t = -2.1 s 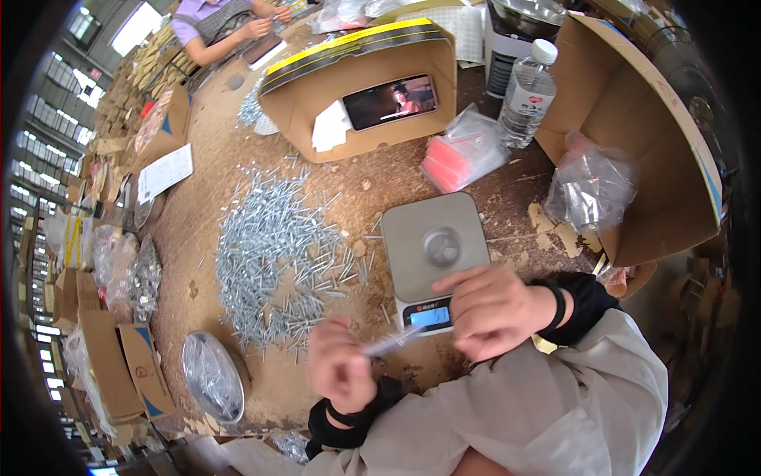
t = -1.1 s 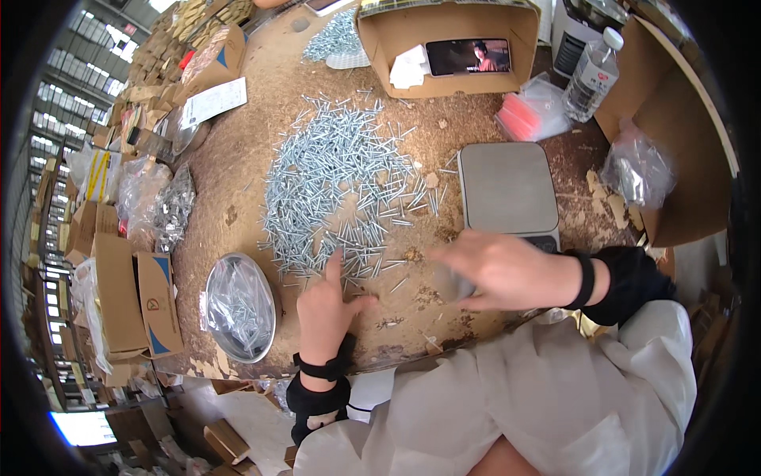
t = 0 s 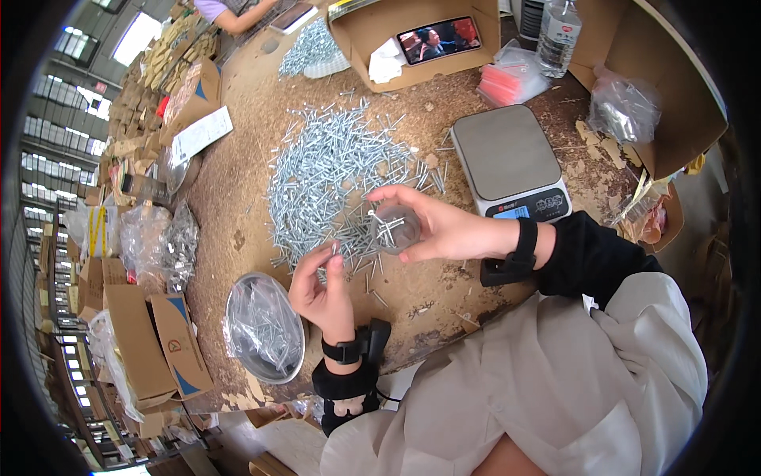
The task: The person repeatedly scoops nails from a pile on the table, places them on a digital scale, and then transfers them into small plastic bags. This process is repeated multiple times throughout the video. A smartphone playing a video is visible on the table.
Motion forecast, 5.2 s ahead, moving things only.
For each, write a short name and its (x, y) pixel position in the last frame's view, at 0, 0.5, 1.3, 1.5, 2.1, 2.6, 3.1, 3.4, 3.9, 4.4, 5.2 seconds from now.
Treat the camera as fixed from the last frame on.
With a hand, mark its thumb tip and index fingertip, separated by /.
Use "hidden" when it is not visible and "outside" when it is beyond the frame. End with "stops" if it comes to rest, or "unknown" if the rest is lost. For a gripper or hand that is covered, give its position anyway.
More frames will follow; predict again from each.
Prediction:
small clear plastic cup: (396, 228) (471, 211) (498, 161) stops
small clear zip bag: hidden hidden hidden hidden (512, 73) (510, 74) (504, 74) (497, 82) (512, 238) (520, 221) (504, 256)
bunch of silver nails: (389, 230) (470, 212) (499, 159) stops
pinch of silver nails: hidden hidden hidden hidden (326, 201) (460, 162) (416, 192) hidden hidden hidden hidden
left hand: (335, 257)/(328, 251) (387, 236)/(367, 226) (334, 242)/(331, 237) (324, 225)/(319, 223) (330, 200)/(326, 193) (473, 161)/(468, 145) (410, 192)/(406, 185) (469, 218)/(454, 206) (532, 276)/(519, 252) (527, 238)/(525, 229) (499, 259)/(505, 247)
right hand: (403, 263)/(365, 201) (482, 235)/(440, 187) (521, 83)/(506, 72) (524, 91)/(516, 86) (514, 83)/(520, 85) (524, 87)/(527, 88) (524, 87)/(525, 86) (523, 118)/(524, 117) (521, 240)/(539, 229) (529, 229)/(513, 223) (520, 254)/(507, 241)

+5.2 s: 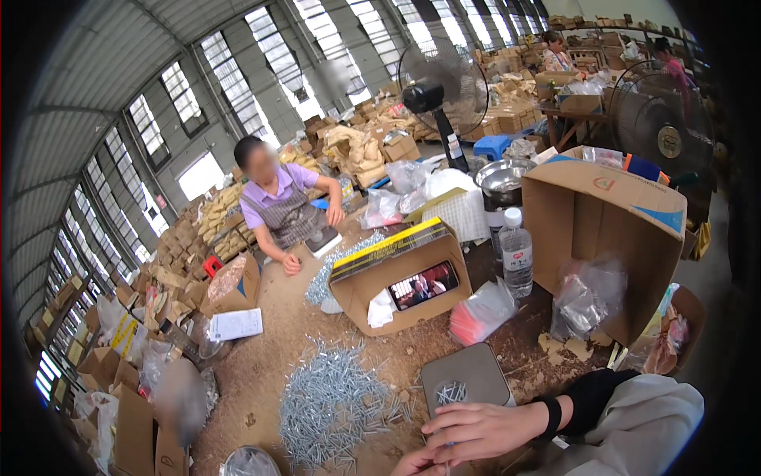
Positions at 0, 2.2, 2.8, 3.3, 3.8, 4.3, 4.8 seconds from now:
small clear plastic cup: (451, 394) (451, 394) (451, 394) (451, 394) (451, 394) (475, 447) (472, 447)
small clear zip bag: (445, 464) (454, 440) (455, 436) (429, 435) (413, 442) (459, 459) (471, 466)
bunch of silver nails: (451, 394) (451, 394) (451, 394) (451, 394) (451, 394) (466, 448) (471, 468)
right hand: (451, 463)/(439, 455) (466, 446)/(473, 440) (467, 435)/(476, 434) (466, 437)/(467, 430) (470, 418)/(432, 379) (483, 461)/(429, 430) (478, 461)/(431, 421)

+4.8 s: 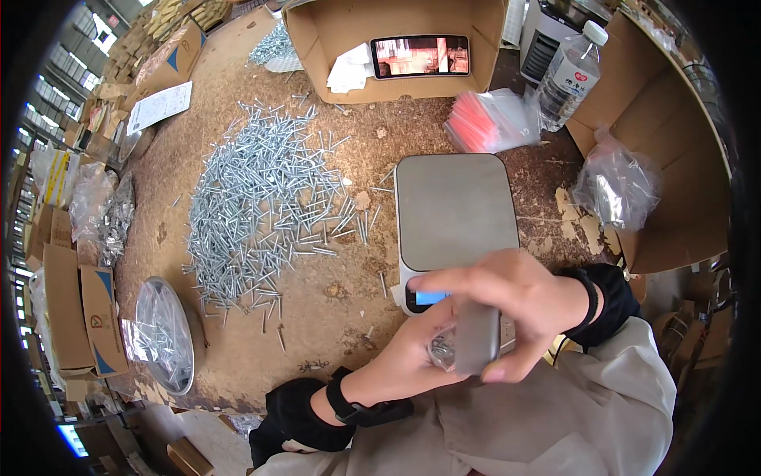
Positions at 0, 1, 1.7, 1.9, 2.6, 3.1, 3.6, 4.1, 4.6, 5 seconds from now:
small clear plastic cup: (476, 338) (451, 214) stops
small clear zip bag: (444, 349) (435, 360) (444, 362) (451, 367) (448, 356) (125, 352) (163, 336) stops
bunch of silver nails: (442, 351) hidden hidden hidden (438, 353) (137, 345) hidden hidden hidden hidden
left hand: (478, 368)/(478, 322) (444, 378)/(464, 314) (443, 371)/(443, 364) (448, 370)/(450, 364) (418, 359)/(416, 360) (113, 377)/(118, 356) (207, 306)/(190, 289) (287, 267)/(260, 241) (281, 258)/(261, 252) (279, 257)/(257, 262)
right hand: (470, 359)/(421, 273) (455, 358)/(473, 339) (463, 366)/(467, 352) (461, 366)/(469, 355) (472, 353)/(483, 343) (476, 329)/(496, 317) (473, 316)/(494, 305) (463, 321)/(483, 309) (457, 330)/(482, 311) (454, 327)/(476, 308)

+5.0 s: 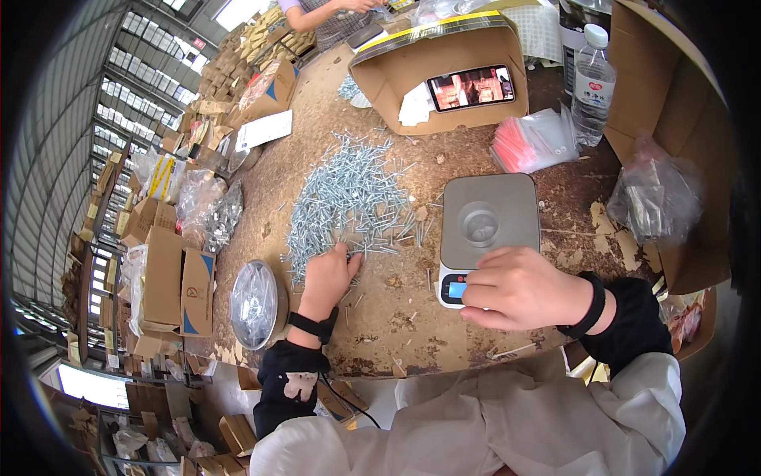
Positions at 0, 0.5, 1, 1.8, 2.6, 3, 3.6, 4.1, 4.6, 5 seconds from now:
small clear plastic cup: (478, 224) (478, 224) (478, 224) (374, 258) (428, 238) (456, 240) stops
bunch of silver nails: hidden hidden (346, 241) (364, 258) (418, 241) (453, 240) stops
pinch of silver nails: hidden hidden hidden hidden hidden hidden hidden (355, 244) (431, 244) (348, 234)
left hand: (360, 257)/(342, 258) (358, 257)/(344, 261) (352, 243)/(344, 245) (371, 269)/(364, 252) (329, 257)/(328, 250) (330, 262)/(327, 254) (362, 256)/(348, 241) (356, 249)/(351, 245) (440, 253)/(437, 236) (364, 228)/(360, 220)
right hand: (467, 315)/(488, 301) (472, 301)/(491, 289) (486, 250)/(471, 183) (388, 269)/(360, 238) (437, 266)/(408, 224) (503, 176)/(499, 158) (557, 160)/(547, 149) (556, 157)/(549, 148) (554, 157)/(548, 149) (555, 149)/(552, 144)

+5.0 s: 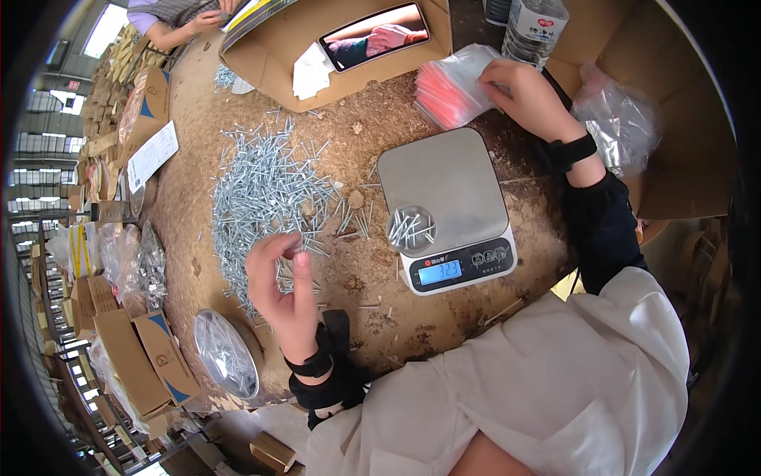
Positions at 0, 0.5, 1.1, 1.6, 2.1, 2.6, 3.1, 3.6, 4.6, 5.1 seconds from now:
small clear zip bag: (464, 79) (461, 80) (479, 79) (489, 260) (441, 312) (426, 337) (425, 326) (421, 333) (400, 317) (365, 296)
left hand: (303, 251)/(294, 240) (373, 337)/(364, 315) (364, 295)/(359, 263) (459, 339)/(387, 229) (462, 322)/(441, 311) (441, 349)/(429, 327) (450, 347)/(443, 329) (425, 309)/(435, 311) (442, 331)/(430, 280) (396, 291)/(375, 276)
right hand: (489, 87)/(484, 82) (483, 75)/(501, 76) (500, 48)/(510, 56) (480, 252)/(468, 236) (429, 324)/(373, 296) (443, 327)/(450, 307) (437, 332)/(407, 319) (436, 315)/(425, 311) (437, 323)/(424, 318) (456, 252)/(394, 187)

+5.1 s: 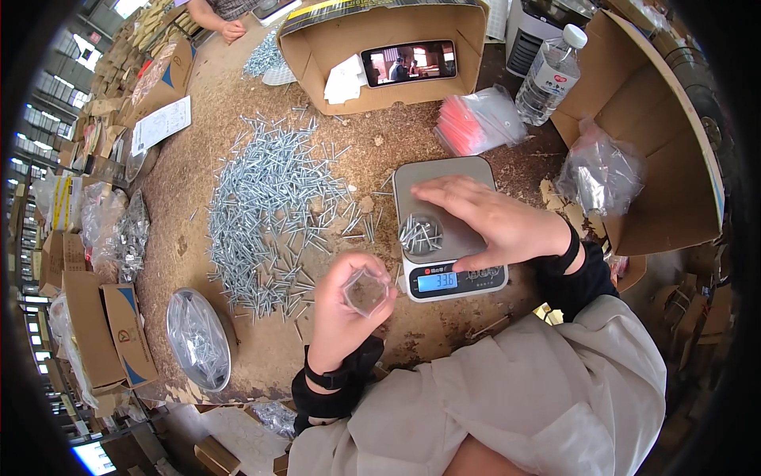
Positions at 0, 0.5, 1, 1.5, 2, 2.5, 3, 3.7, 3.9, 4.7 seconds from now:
small clear plastic cup: (422, 234) (428, 267) (454, 321) (460, 273) (439, 228) (447, 219) (447, 219) (447, 219) (447, 219) (401, 194)
small clear zip bag: (366, 293) (396, 284) (434, 322) (435, 319) (391, 303) (410, 312) (427, 326) (411, 326) (252, 323) (195, 337)
bunch of silver nails: (420, 234) (422, 268) (434, 321) (435, 320) (422, 318) (406, 315) (405, 318) (404, 323) (262, 321) (201, 352)
left hand: (396, 293)/(380, 274) (406, 287)/(398, 261) (465, 346)/(466, 289) (463, 337)/(460, 305) (414, 320)/(355, 221) (417, 317)/(408, 288) (431, 329)/(425, 325) (386, 331)/(375, 332) (200, 339)/(212, 341) (343, 262)/(304, 229)
right hand: (456, 262)/(415, 192) (447, 288)/(398, 217) (445, 351)/(395, 274) (488, 294)/(418, 220) (437, 301)/(412, 261) (441, 311)/(449, 291) (436, 332)/(441, 319) (449, 326)/(459, 322) (458, 295)/(466, 290) (422, 212)/(377, 164)

